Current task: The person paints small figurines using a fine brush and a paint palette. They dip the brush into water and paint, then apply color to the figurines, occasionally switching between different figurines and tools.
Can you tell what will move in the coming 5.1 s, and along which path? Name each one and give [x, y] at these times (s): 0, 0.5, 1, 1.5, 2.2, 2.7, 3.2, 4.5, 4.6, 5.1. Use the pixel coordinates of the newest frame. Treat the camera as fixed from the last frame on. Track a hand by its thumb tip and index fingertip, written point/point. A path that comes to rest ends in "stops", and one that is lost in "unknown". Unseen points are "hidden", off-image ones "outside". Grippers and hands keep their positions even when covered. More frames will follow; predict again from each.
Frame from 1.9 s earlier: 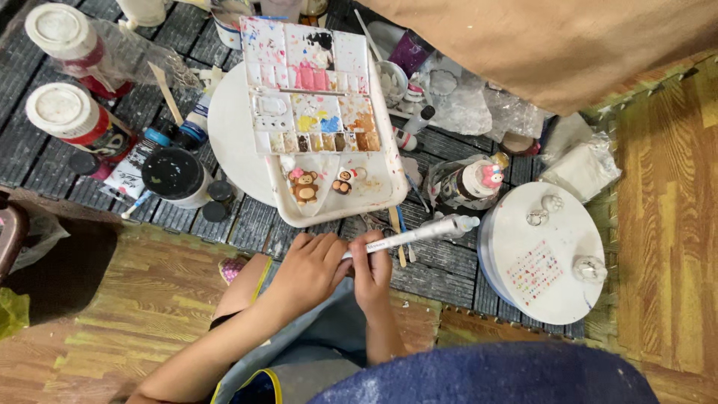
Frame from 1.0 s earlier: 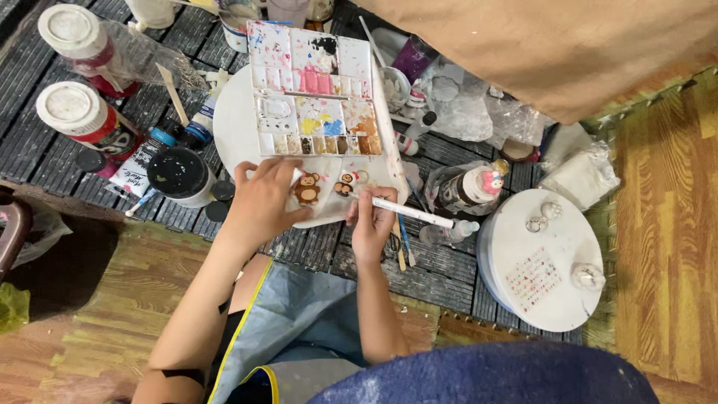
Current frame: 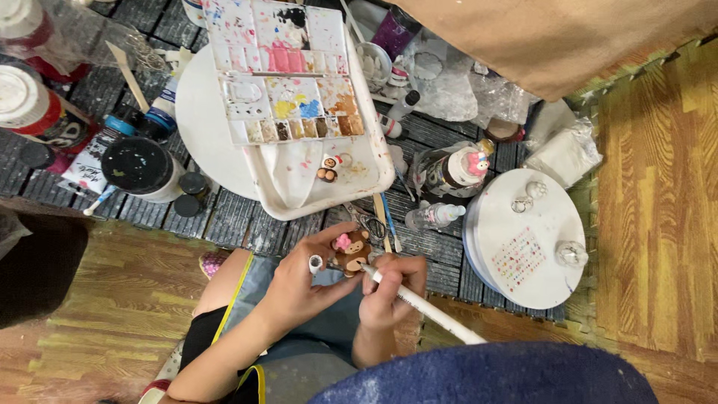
white marker pen: [424, 306] [439, 306] stops
white pen cap: [315, 264] [323, 268] [325, 270] stops
left hand: [360, 277]/[330, 254] [363, 279]/[333, 260] [362, 281]/[338, 262] stops
right hand: [393, 274]/[389, 272] [401, 267]/[394, 268] [397, 264]/[391, 268] [399, 262]/[391, 266] stops

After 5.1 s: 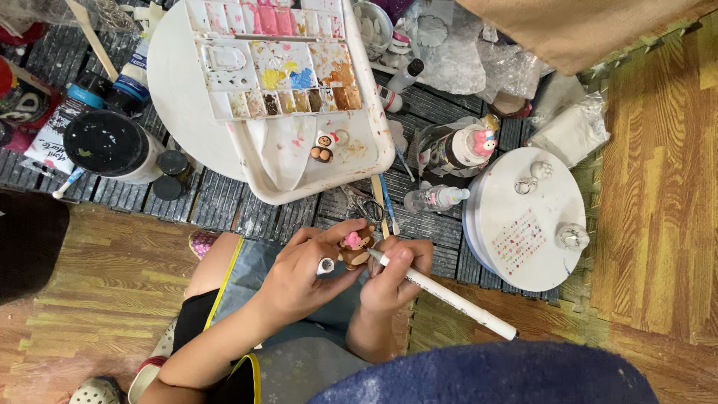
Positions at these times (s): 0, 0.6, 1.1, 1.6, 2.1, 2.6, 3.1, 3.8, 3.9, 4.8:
white marker pen: [443, 294] [442, 274] [413, 253] [392, 261] [378, 270] [373, 262] [368, 273] [369, 265] [374, 243] hidden
white pen cap: [325, 266] [275, 231] [256, 156] [240, 210] [310, 236] [317, 248] [318, 251] [335, 246] [337, 245] hidden
brown monkey figurine with pink bow: [356, 248] [321, 226] [279, 164] [270, 167] stops
left hand: [361, 273]/[337, 258] [335, 246]/[288, 233] [290, 186]/[275, 140] [258, 213]/[264, 188] [302, 243]/[311, 223] [312, 257]/[319, 242] [307, 258]/[321, 243] [328, 257]/[330, 242] [333, 254]/[335, 239] [347, 249]/[347, 236]
right hand: [407, 252]/[396, 255] [421, 240]/[409, 239] [379, 224]/[370, 230] [354, 224]/[353, 223] [347, 241]/[340, 239] [328, 237]/[318, 214] [325, 246]/[310, 224] [332, 238]/[327, 226] [346, 243]/[349, 233] [371, 225]/[368, 246]

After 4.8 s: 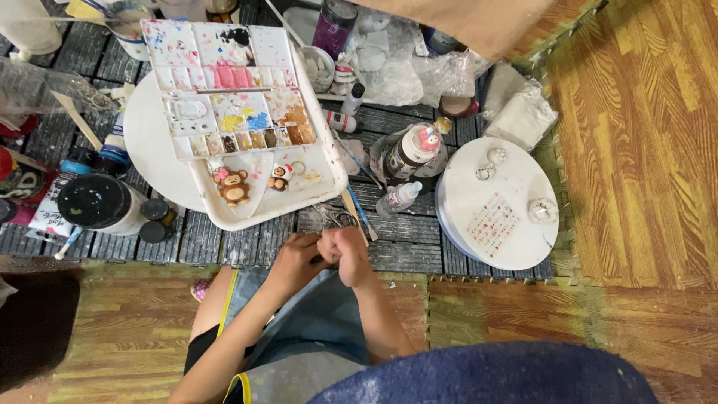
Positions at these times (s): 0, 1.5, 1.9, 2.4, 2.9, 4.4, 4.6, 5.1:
white folding paint palette: [228, 89] [228, 89] [228, 89] [213, 111] [219, 116] [189, 95] [208, 90] [209, 96]
left hand: [331, 263]/[329, 250] [224, 217]/[216, 202] [211, 204]/[201, 187] [162, 102]/[118, 68] [132, 70]/[125, 49] [91, 91]/[103, 75] [111, 98]/[123, 85] [127, 109]/[128, 99]
right hand: [340, 232]/[345, 254] [559, 14]/[571, 18] [539, 6]/outside [501, 38]/[527, 12] [536, 42]/[565, 15] [337, 161]/[332, 146] [311, 141]/[301, 138] [331, 203]/[332, 195]

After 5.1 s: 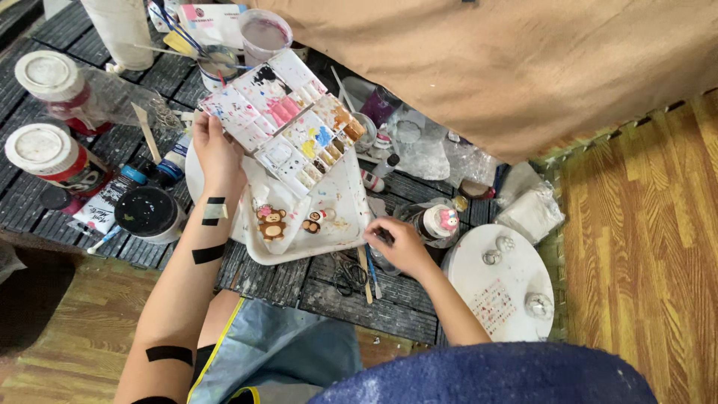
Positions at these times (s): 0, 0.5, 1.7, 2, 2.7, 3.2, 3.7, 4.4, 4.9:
white folding paint palette: [282, 123] [286, 121] [329, 136] [329, 136] [329, 136] [329, 136] [329, 136] [329, 136] [340, 144]
left hand: [213, 119]/[216, 111] [215, 134]/[209, 115] [300, 200]/[307, 185] [303, 199]/[307, 187] [309, 178]/[304, 180] [311, 174]/[309, 175] [321, 182]/[316, 179] [320, 187]/[318, 185] [321, 195]/[322, 186]
right hand: [365, 238]/[367, 231] [440, 273]/[441, 260] [432, 289]/[450, 267] [437, 296]/[457, 280] [472, 314]/[490, 300] [475, 315]/[488, 301] [472, 311]/[482, 298] [464, 308]/[473, 295] [459, 307]/[468, 294]

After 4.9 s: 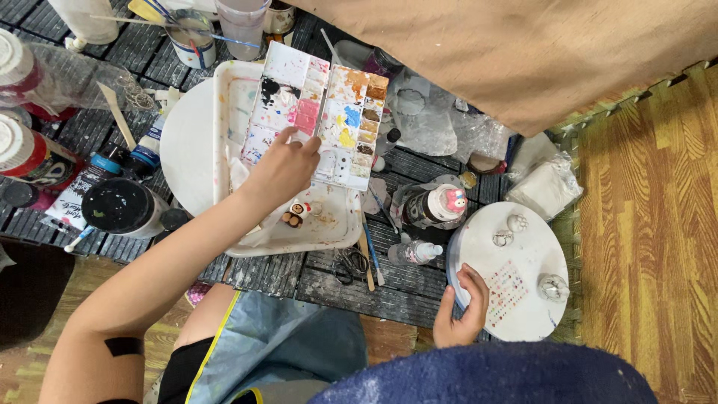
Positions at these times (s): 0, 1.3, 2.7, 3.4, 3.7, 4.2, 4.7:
thin metal tool: hidden [314, 108] [325, 120] [329, 119] [326, 118] [320, 113] [320, 120]
left hand: [303, 175]/[303, 166] [225, 272]/[226, 260] [276, 188]/[277, 181] [278, 184]/[282, 170] stops
right hand: [452, 288]/[461, 275] [309, 154]/[315, 147] [320, 160]/[317, 151] [324, 161]/[324, 152] [317, 161]/[320, 155] [315, 156]/[318, 152] [319, 147]/[326, 144]

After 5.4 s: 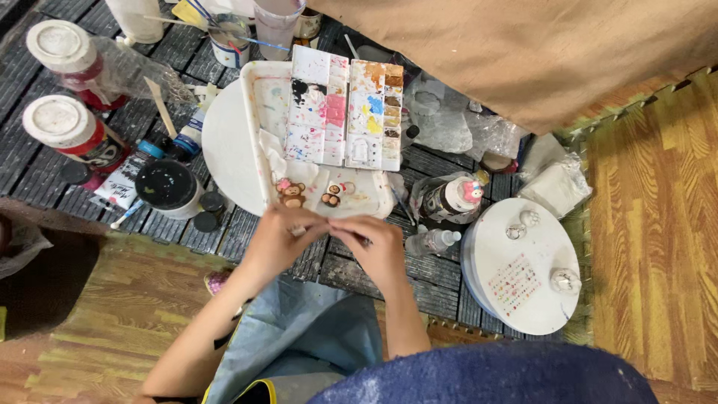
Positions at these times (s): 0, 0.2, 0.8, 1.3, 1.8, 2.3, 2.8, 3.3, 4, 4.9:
thin metal tool: [332, 229] [346, 261] hidden hidden hidden hidden hidden hidden hidden hidden
white jar with black lid: [171, 189] [171, 189] [171, 189] [171, 189] [171, 189] [171, 189] [171, 189] [177, 184] [172, 153] [168, 156]
small black-lidded paint pot: [206, 221] [206, 221] [206, 221] [206, 221] [206, 221] [206, 221] [206, 221] [217, 221] [210, 205] [219, 209]
left hand: [327, 229]/[329, 222] [335, 265]/[340, 251] [263, 241]/[266, 228] [263, 245]/[266, 234] [235, 237]/[236, 224] [196, 236]/[185, 221] [221, 229]/[196, 222] [199, 214]/[142, 175] [194, 198]/[149, 171] [231, 210]/[222, 197]
right hand: [337, 233]/[336, 223] [359, 263]/[358, 256] [461, 291]/[459, 279] [441, 287]/[445, 276] [452, 279]/[453, 276] [453, 277]/[451, 264] [395, 283]/[409, 277] [217, 232]/[217, 187] [211, 226]/[221, 178] [347, 271]/[344, 251]

